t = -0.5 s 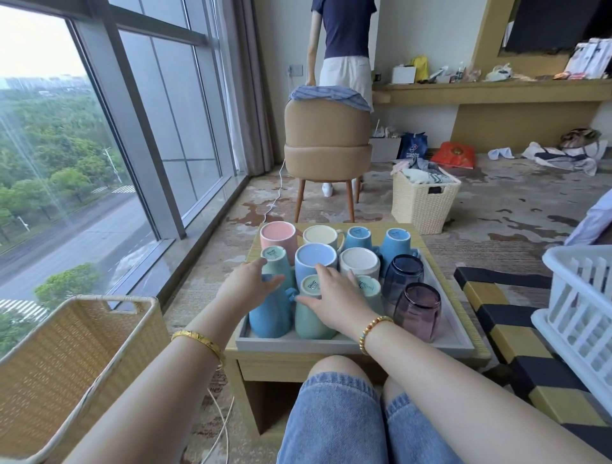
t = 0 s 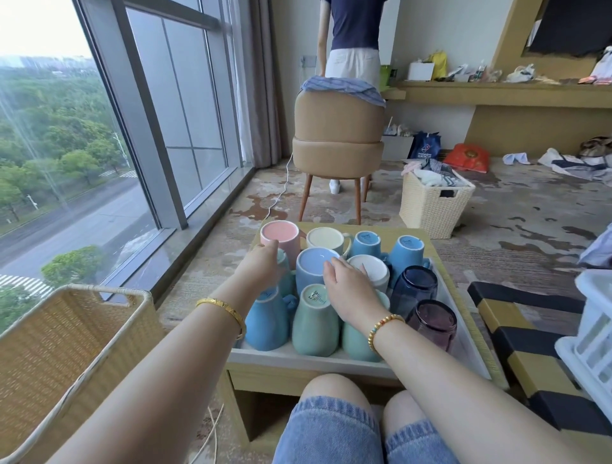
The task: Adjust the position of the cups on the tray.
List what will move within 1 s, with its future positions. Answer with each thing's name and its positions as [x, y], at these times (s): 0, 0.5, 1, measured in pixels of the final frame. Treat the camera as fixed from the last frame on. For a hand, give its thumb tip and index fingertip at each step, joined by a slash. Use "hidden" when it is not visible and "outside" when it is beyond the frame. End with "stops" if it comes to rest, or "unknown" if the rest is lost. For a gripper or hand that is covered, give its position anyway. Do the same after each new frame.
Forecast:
sage green mug: [361, 336] [361, 336] [375, 346]
left hand: [281, 267]/[274, 237] [288, 264]/[268, 227] [338, 308]/[320, 293]
right hand: [330, 263]/[331, 280] [349, 261]/[344, 275] [350, 303]/[366, 273]

